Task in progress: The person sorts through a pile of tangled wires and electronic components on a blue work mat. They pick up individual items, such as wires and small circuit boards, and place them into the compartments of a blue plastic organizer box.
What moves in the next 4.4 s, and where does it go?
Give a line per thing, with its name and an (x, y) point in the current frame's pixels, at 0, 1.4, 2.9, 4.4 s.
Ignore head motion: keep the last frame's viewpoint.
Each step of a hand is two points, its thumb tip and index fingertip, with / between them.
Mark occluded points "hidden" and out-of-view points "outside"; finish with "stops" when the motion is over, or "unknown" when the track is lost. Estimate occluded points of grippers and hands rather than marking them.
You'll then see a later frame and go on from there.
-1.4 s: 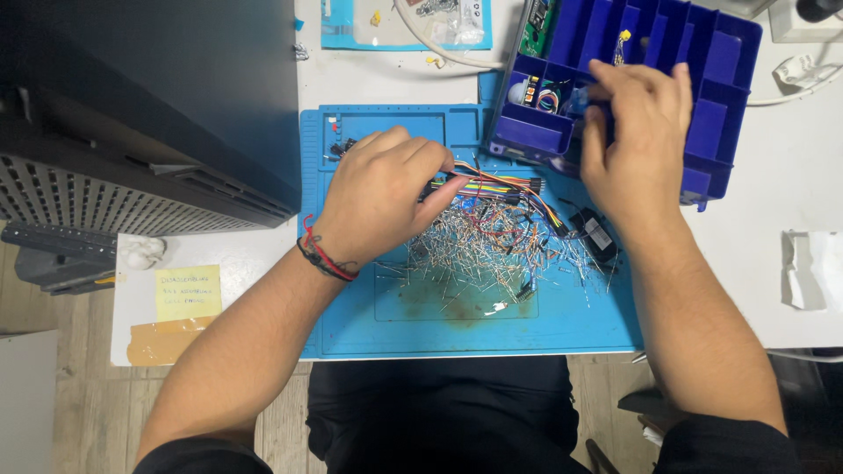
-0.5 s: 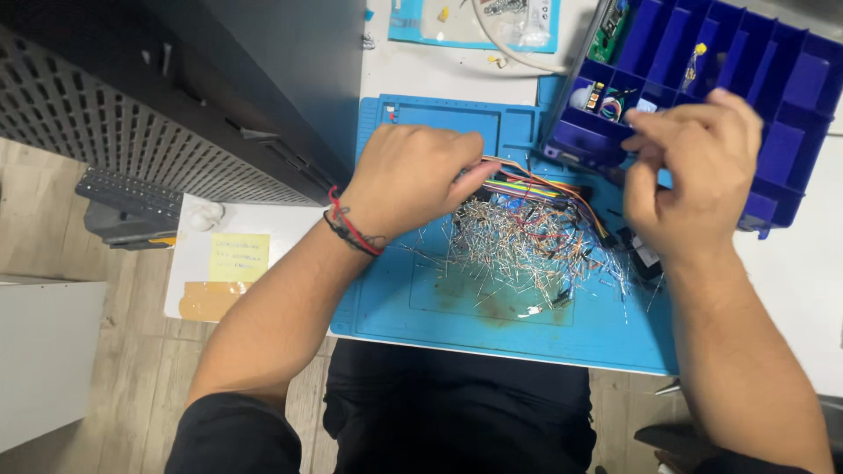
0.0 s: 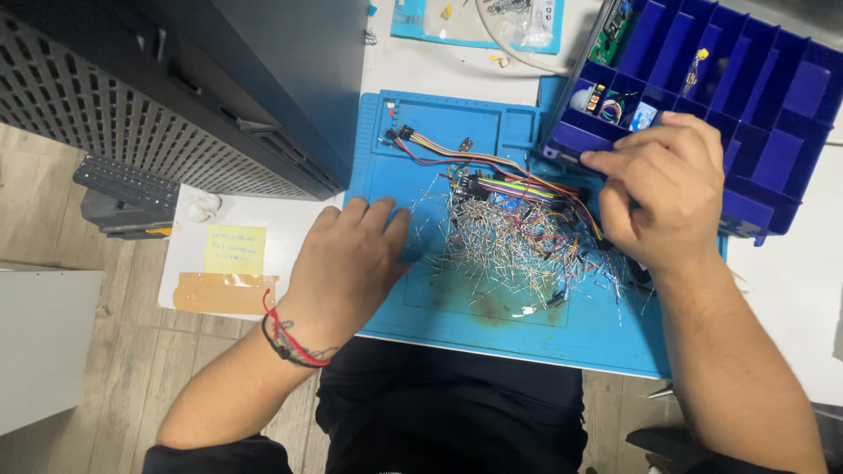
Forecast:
left hand: (409, 268)/(394, 234) (462, 204)/(462, 210) (417, 242)/(425, 231) (508, 219)/(512, 210)
right hand: (624, 171)/(591, 162) (601, 182)/(570, 184) (578, 194)/(550, 198) (529, 206)/(526, 209)

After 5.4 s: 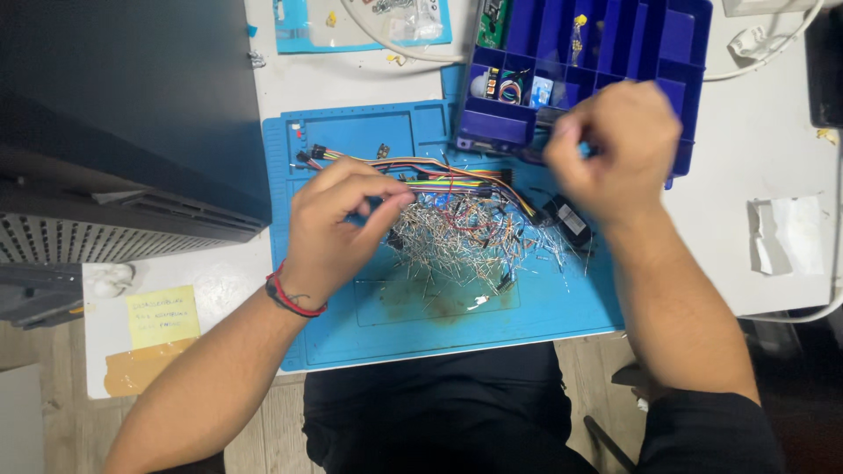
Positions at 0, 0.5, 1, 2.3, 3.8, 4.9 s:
thin black pin strip: hidden hidden hidden hidden (446, 181) (484, 116)
left hand: (409, 194)/(406, 196) (423, 208)/(419, 205) (423, 210)/(419, 206) (394, 201)/(397, 187) (422, 208)/(428, 191) (438, 237)/(441, 221)
right hand: (571, 125)/(573, 139) (615, 40)/(625, 56) (677, 16)/(677, 61) (478, 181)/(499, 186) (466, 180)/(472, 176) (588, 103)/(577, 113)

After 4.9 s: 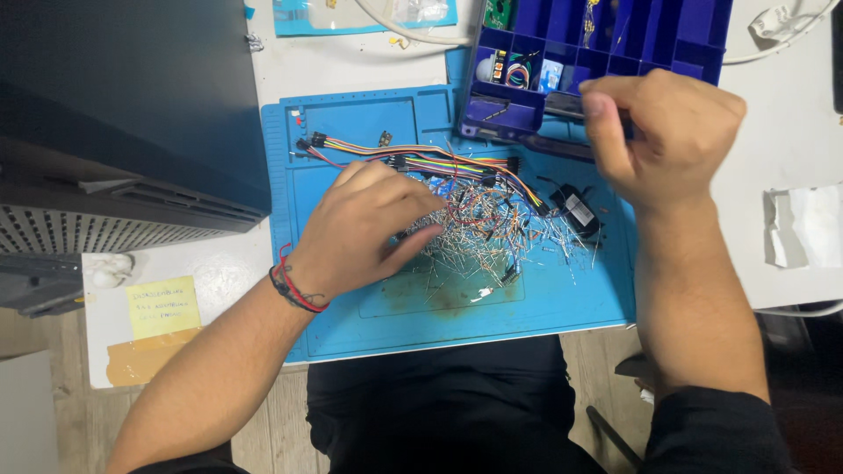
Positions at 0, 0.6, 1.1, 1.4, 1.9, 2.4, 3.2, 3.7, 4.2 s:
thin red wire: (454, 183) (454, 183) (476, 220) (471, 218) (465, 209) (488, 171) (460, 217) (445, 217) (502, 217)
left hand: (440, 228)/(444, 211) (448, 270)/(463, 230) (445, 238)/(441, 217) (457, 234)/(461, 227) (434, 214)/(440, 206) (429, 206)/(431, 201) (425, 307)/(433, 303) (405, 177)/(411, 155) (465, 273)/(486, 275)
right hand: (600, 87)/(588, 98) (484, 279)/(474, 228) (488, 221)/(482, 206) (484, 223)/(473, 208) (479, 206)/(481, 204) (536, 148)/(539, 144) (475, 193)/(480, 190) (474, 264)/(468, 267) (516, 174)/(512, 172)

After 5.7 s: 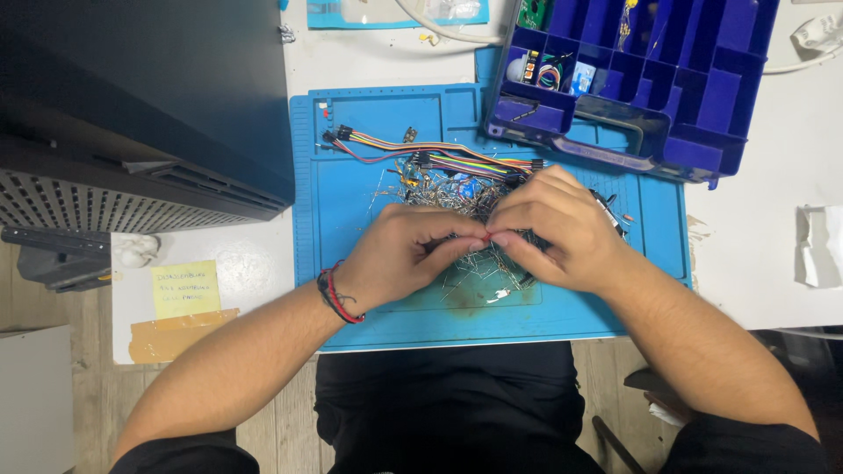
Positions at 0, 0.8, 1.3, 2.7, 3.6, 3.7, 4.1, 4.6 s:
thin red wire: (489, 237) (490, 234) (485, 225) (491, 232) (490, 231) (489, 228) (483, 221) (489, 226)
left hand: (477, 239)/(493, 235) (478, 234)/(492, 228) (471, 223)/(478, 220) (477, 228)/(483, 228) (476, 229)/(482, 229) (475, 228)/(481, 227) (465, 216)/(472, 217) (478, 233)/(486, 230)
right hand: (490, 234)/(487, 231) (494, 231)/(493, 232) (497, 215)/(493, 214) (479, 234)/(484, 217) (483, 239)/(493, 217) (485, 233)/(501, 216) (491, 228)/(504, 228) (491, 223)/(497, 225)

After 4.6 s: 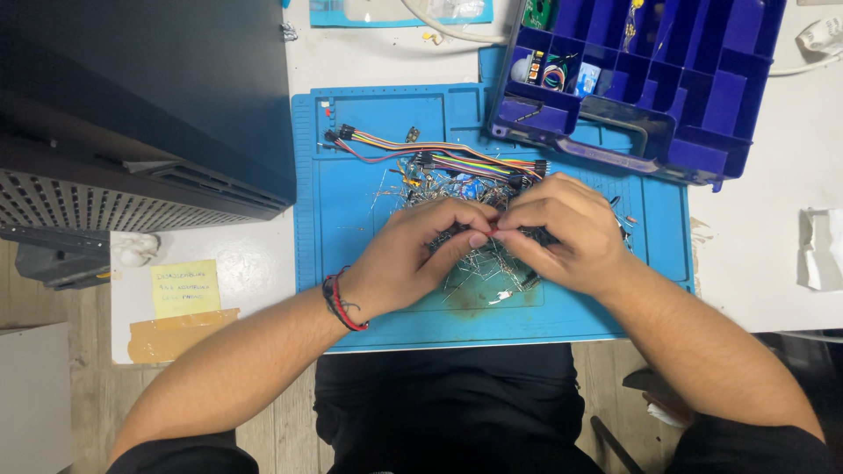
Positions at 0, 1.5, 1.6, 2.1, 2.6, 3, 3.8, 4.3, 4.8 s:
thin red wire: (493, 228) (485, 224) (485, 220) (473, 179) (569, 62) (556, 63) (554, 65) stops
left hand: (482, 234)/(490, 231) (475, 228)/(487, 216) (474, 224)/(487, 214) (468, 219)/(472, 174) (468, 218)/(466, 179) (466, 218)/(465, 187) (465, 219)/(465, 189) (467, 221)/(466, 188) (433, 179)/(430, 152)
right hand: (495, 224)/(500, 227) (495, 232)/(492, 228) (493, 235)/(487, 236) (480, 193)/(478, 189) (588, 57)/(578, 69) (571, 63)/(564, 63) (587, 108)/(566, 46) (546, 104)/(549, 73) (549, 97)/(554, 68)

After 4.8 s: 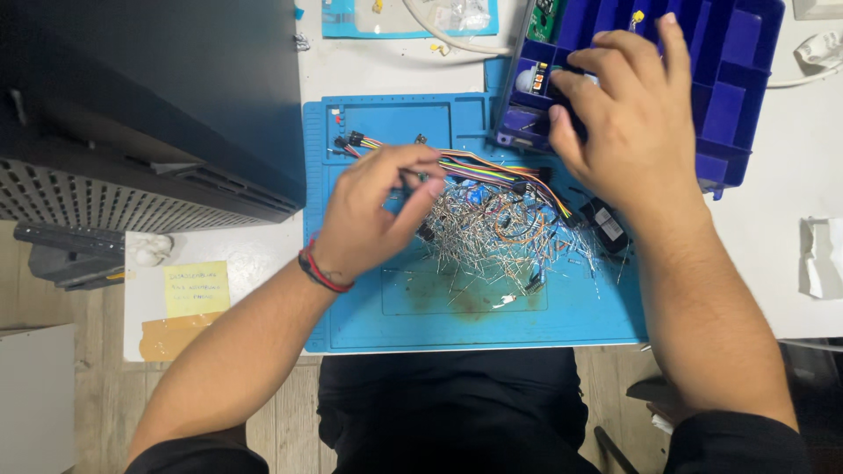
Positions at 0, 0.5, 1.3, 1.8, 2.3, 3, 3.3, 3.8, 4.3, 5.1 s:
tiny blue component: hidden hidden hidden hidden (460, 206) (468, 207) (468, 212) (470, 214) (471, 218) (475, 224)
left hand: (440, 184)/(438, 157) (420, 219)/(424, 212) (440, 245)/(436, 226) (445, 233)/(438, 227) (446, 210)/(437, 212) (455, 212)/(459, 207) (454, 211)/(456, 213) (460, 213)/(455, 215) (462, 219)/(456, 217) (467, 226)/(479, 224)
right hand: (552, 106)/(557, 78) (471, 239)/(495, 230) (464, 228)/(474, 226) (463, 223)/(472, 221) (471, 209)/(467, 198) (474, 208)/(477, 206) (473, 211)/(478, 210) (474, 212)/(479, 209) (476, 212)/(481, 211) (473, 219)/(485, 224)

